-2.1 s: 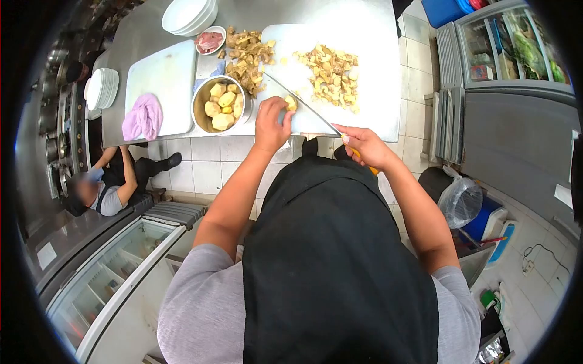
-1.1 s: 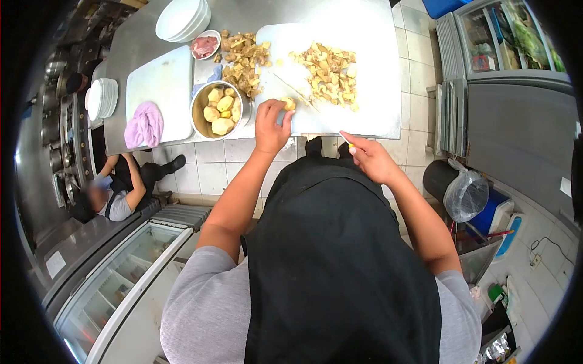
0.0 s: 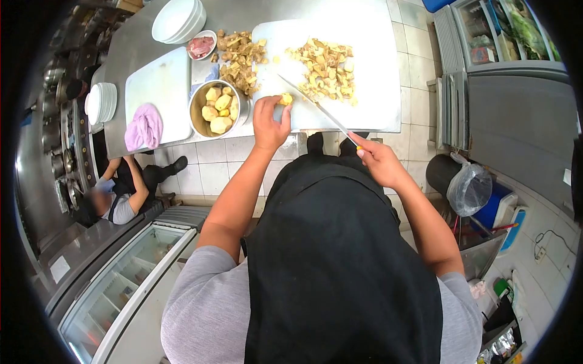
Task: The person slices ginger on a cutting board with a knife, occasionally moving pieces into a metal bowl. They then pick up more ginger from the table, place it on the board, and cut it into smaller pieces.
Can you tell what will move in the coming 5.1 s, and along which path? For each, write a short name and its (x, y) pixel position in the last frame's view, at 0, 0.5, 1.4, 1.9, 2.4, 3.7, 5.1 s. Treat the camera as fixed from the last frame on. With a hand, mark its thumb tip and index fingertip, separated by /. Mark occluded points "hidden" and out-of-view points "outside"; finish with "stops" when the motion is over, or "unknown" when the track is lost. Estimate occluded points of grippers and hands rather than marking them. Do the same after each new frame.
long knife with yellow handle: (330, 117) (336, 130) (336, 123) (340, 138) (318, 114) (385, 126) (352, 62)
small peeled ginger piece: (286, 99) (283, 100) (290, 102) (284, 112) (288, 104) hidden hidden
left hand: (288, 107)/(280, 98) (286, 105)/(280, 96) (287, 111)/(284, 101) (287, 117)/(282, 108) (289, 114)/(283, 107) (327, 95)/(315, 59) (238, 127)/(234, 121)
right hand: (357, 153)/(348, 135) (366, 168)/(356, 146) (359, 156)/(350, 138) (371, 176)/(359, 155) (345, 148)/(335, 130) (406, 165)/(404, 144) (437, 322)/(414, 287)

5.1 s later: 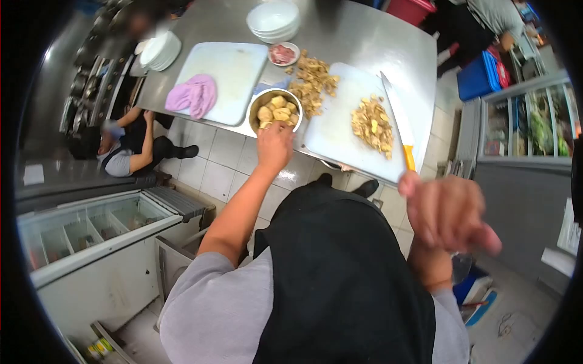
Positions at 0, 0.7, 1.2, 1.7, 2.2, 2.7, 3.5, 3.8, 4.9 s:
long knife with yellow handle: (400, 121) (400, 121) (400, 121) (400, 121) (400, 121) (403, 115) (381, 144) (382, 160) (372, 147)
metal bowl of peeled ginger: (276, 113) (275, 113) (275, 113) (223, 85) stops
knobbly ginger root: hidden hidden hidden hidden hidden (328, 60) (344, 126) stops
left hand: (293, 137)/(292, 130) (293, 136)/(293, 128) (292, 135)/(292, 129) (240, 97)/(239, 95) (311, 60)/(302, 61) (334, 65)/(321, 50) (339, 132)/(337, 120) stops
right hand: (489, 233)/(461, 245) (527, 304)/(505, 293) (544, 232)/(519, 227) (407, 182)/(407, 177) (389, 176)/(397, 165) (407, 161)/(411, 140) (390, 198)/(390, 168) (393, 207)/(385, 179) (384, 195)/(374, 163)

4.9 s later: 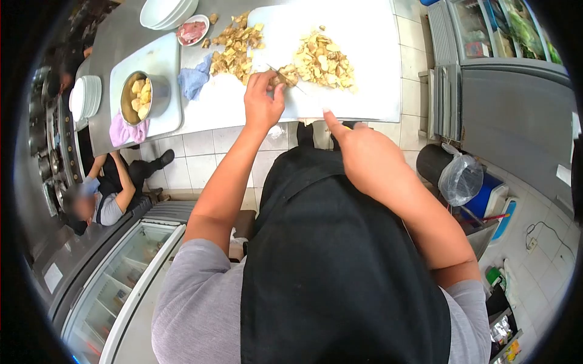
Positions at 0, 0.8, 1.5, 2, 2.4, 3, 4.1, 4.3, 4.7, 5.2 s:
long knife with yellow handle: (314, 102) (319, 99) (307, 96) (313, 100) (328, 112) (327, 111) (329, 109) (334, 115) (335, 113) (333, 106)
knobbly ginger root: (285, 76) (279, 81) (278, 81) (275, 82) (275, 86) (275, 85) (279, 85) (278, 88) stops
left hand: (280, 85)/(276, 74) (281, 85)/(275, 75) (281, 86)/(275, 75) (276, 88)/(271, 80) (276, 89)/(274, 82) (276, 90)/(275, 82) (281, 97)/(272, 86) (279, 96)/(275, 86) (278, 96)/(275, 87) (273, 98)/(276, 89)
right hand: (357, 151)/(332, 114) (356, 149)/(339, 119) (348, 140)/(325, 110) (344, 143)/(333, 116) (364, 160)/(351, 136) (364, 160)/(347, 137) (365, 155)/(353, 132) (372, 160)/(359, 138) (378, 157)/(363, 136) (376, 145)/(363, 126)

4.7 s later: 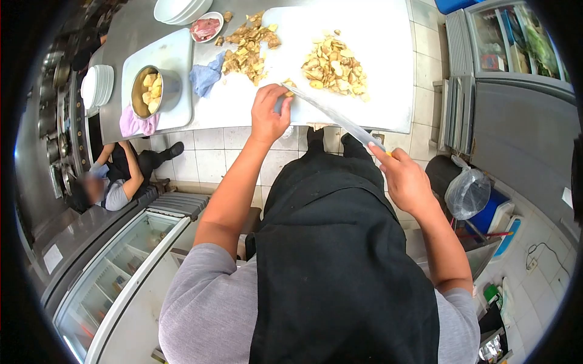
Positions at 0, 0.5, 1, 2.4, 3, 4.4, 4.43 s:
long knife with yellow handle: (344, 121) (343, 114) (332, 107) (332, 115) (336, 121) (333, 111) (334, 113)
right hand: (384, 169)/(371, 146) (384, 157)/(371, 137) (371, 141)/(358, 121) (370, 164)/(359, 140) (370, 168)/(359, 146) (372, 154)/(360, 133) (374, 156)/(362, 134)

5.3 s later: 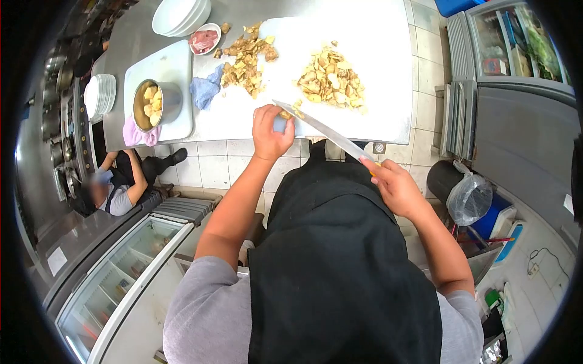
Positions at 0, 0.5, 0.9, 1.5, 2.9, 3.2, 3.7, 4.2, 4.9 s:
long knife with yellow handle: (334, 136) (334, 139) (320, 119) (316, 124) (339, 127) (330, 125) (337, 138) stops
right hand: (375, 181)/(362, 160) (374, 186)/(361, 163) (358, 161)/(345, 140) (355, 163)/(342, 141) (366, 164)/(356, 143) (365, 168)/(355, 144) (376, 183)/(363, 161) stops

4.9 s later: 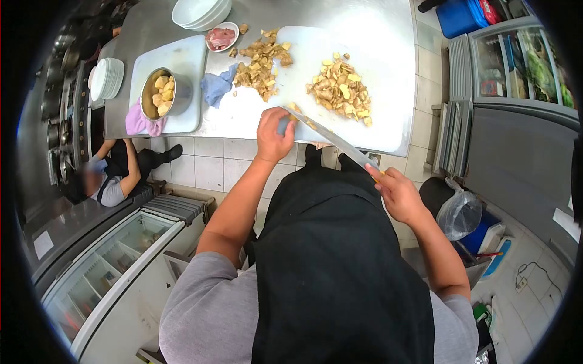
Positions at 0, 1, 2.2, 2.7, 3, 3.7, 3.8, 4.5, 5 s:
long knife with yellow handle: (341, 144) (338, 146) (336, 147) (327, 130) (339, 144) (327, 133) (333, 139) (334, 135) (327, 144)
right hand: (378, 187)/(367, 166) (373, 190)/(362, 169) (367, 192)/(358, 170) (354, 168)/(346, 146) (374, 189)/(363, 167) (362, 172)/(351, 150) (371, 179)/(359, 158) (370, 177)/(358, 154) (365, 183)/(353, 162)

